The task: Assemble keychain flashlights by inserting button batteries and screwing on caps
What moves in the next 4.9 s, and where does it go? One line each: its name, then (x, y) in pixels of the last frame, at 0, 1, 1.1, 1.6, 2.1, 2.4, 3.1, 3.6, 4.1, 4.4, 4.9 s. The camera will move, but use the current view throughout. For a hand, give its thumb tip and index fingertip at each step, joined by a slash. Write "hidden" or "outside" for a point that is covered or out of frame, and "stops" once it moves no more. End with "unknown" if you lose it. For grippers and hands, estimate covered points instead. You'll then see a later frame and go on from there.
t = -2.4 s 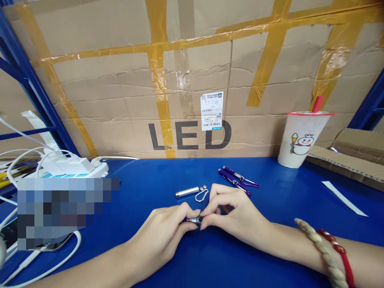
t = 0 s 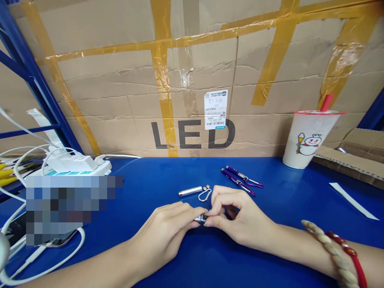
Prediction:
blue flashlight body: (197, 218) (192, 213) (192, 212) (193, 210) (195, 218) (196, 222) (194, 217) (191, 202) (180, 190) (178, 187) (172, 197)
blue carabiner with end cap: hidden hidden hidden hidden hidden hidden hidden hidden (214, 202) (214, 202) (201, 208)
left hand: (197, 220)/(210, 218) (195, 215)/(207, 211) (194, 213)/(206, 210) (192, 212)/(201, 215) (194, 221)/(203, 226) (196, 224)/(201, 229) (197, 218)/(200, 224) (193, 205)/(199, 204) (183, 188)/(188, 190) (183, 186)/(186, 192) (187, 193)/(180, 196)
right hand: (200, 221)/(214, 226) (200, 213)/(216, 220) (200, 212)/(212, 216) (203, 214)/(199, 206) (203, 220)/(210, 226) (202, 229)/(217, 230) (197, 219)/(214, 219) (198, 209)/(201, 200) (207, 204)/(206, 191) (208, 207)/(202, 201) (208, 216)/(195, 211)

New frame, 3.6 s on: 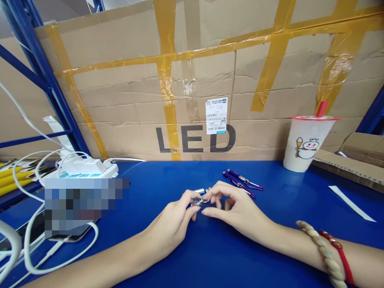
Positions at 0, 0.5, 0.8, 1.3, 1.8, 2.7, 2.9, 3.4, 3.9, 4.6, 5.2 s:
blue flashlight body: (194, 202) (183, 190) (182, 188) (176, 197) (177, 198) (187, 210) (183, 210) (186, 217) (185, 214) (188, 208) (195, 218)
blue carabiner with end cap: hidden (216, 202) (216, 202) (203, 208) (202, 209) (204, 218) (203, 215) (206, 228) (207, 224) (209, 214) (205, 204)
left hand: (196, 205)/(201, 204) (187, 189)/(191, 191) (186, 187)/(189, 192) (190, 193)/(184, 196) (191, 198)/(184, 198) (197, 210)/(192, 213) (196, 207)/(189, 214) (200, 215)/(191, 220) (198, 211)/(191, 217) (201, 214)/(196, 213) (205, 219)/(205, 217)
right hand: (201, 208)/(204, 201) (209, 204)/(208, 193) (210, 207)/(204, 202) (210, 215)/(198, 210) (204, 217)/(203, 215) (205, 219)/(201, 216) (206, 220)/(197, 207) (206, 232)/(200, 226) (204, 228)/(208, 231) (207, 218)/(210, 226) (214, 210)/(203, 206)

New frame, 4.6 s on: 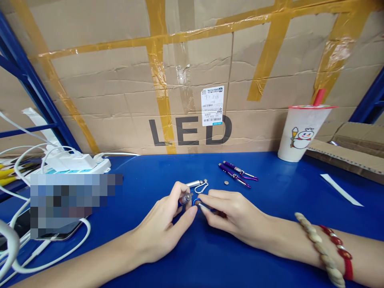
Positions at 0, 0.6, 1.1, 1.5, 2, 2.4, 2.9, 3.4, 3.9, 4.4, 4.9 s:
blue flashlight body: (183, 201) (190, 210) (188, 212) (187, 212) (186, 213) (178, 197) (177, 206) (179, 209) (180, 215) (185, 218) (189, 214)
blue carabiner with end cap: (205, 206) (200, 196) (199, 198) (198, 197) (198, 199) (202, 190) (200, 201) (199, 207) (199, 210) (201, 212) (201, 199)
left hand: (196, 206)/(191, 206) (200, 211)/(200, 209) (200, 211)/(195, 213) (198, 209)/(194, 214) (196, 206)/(189, 212) (187, 194)/(185, 200) (193, 199)/(190, 212) (195, 202)/(185, 228) (196, 208)/(183, 226) (197, 214)/(187, 229) (199, 214)/(195, 217)
right hand: (203, 210)/(205, 218) (209, 202)/(198, 198) (208, 203)/(199, 201) (206, 203)/(197, 203) (202, 206)/(195, 211) (205, 194)/(190, 181) (202, 208)/(186, 190) (200, 216)/(195, 215) (201, 215)/(195, 211) (204, 215)/(198, 214) (208, 206)/(200, 204)

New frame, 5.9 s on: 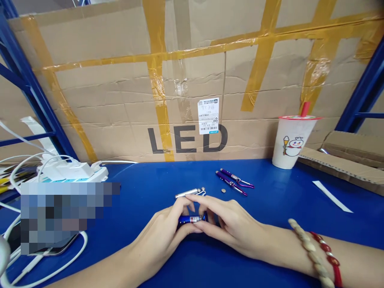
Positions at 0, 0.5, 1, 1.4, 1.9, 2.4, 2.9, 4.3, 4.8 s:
blue flashlight body: (189, 219) (195, 182) (208, 177) stops
blue carabiner with end cap: (206, 216) (216, 189) (220, 188) (222, 187) hidden hidden hidden hidden hidden
silver flashlight body: (186, 194) (186, 194) (186, 194) (186, 194) (186, 194) (184, 203) (182, 198) (187, 216) (191, 216)
button battery: (203, 189) (203, 189) (203, 189) (203, 189) (203, 189) (203, 189) hidden (205, 191) (202, 211)
left hand: (197, 219)/(199, 212) (187, 206)/(186, 188) (184, 210)/(192, 207) (184, 210)/(192, 208) (185, 211)/(195, 199) (185, 208)/(192, 209) (177, 198)/(186, 181) (194, 214)/(195, 222) (197, 219)/(201, 220)
right hand: (197, 224)/(184, 197) (211, 190)/(203, 188) (217, 185)/(209, 187) (219, 185)/(212, 190) (209, 193)/(209, 193) (210, 190)/(201, 189) (209, 192)/(200, 189) (206, 192)/(203, 192) (206, 213)/(201, 209)

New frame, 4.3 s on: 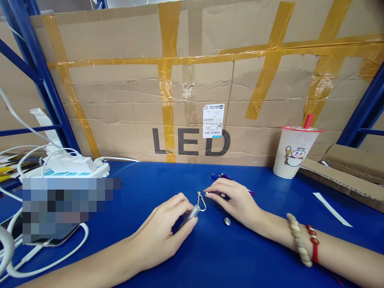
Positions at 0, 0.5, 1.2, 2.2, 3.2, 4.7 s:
silver flashlight body: (190, 216) (193, 217) (193, 219) (192, 219) (184, 207) (189, 213)
button battery: (206, 194) (204, 213) (204, 217) hidden hidden hidden
left hand: (195, 215)/(195, 224) (198, 220)/(201, 223) (198, 221)/(202, 226) (198, 221)/(200, 226) (185, 204)/(193, 211) (195, 218)/(196, 207)
right hand: (207, 195)/(204, 195) (208, 215)/(203, 211) (208, 219)/(206, 218) (207, 222)/(201, 217) (202, 207)/(196, 194) (199, 226)/(193, 217)

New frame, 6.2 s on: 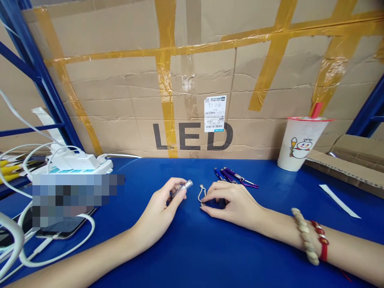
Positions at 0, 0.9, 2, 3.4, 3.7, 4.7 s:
silver flashlight body: (182, 189) (185, 197) (192, 209) (187, 202) stops
left hand: (187, 188)/(190, 185) (193, 194)/(192, 194) (197, 209)/(199, 207) (194, 200)/(194, 198) stops
right hand: (203, 207)/(201, 204) (205, 205)/(201, 204) (211, 215)/(201, 210) (204, 214)/(193, 195) (203, 213)/(193, 200) (203, 210)/(200, 208)

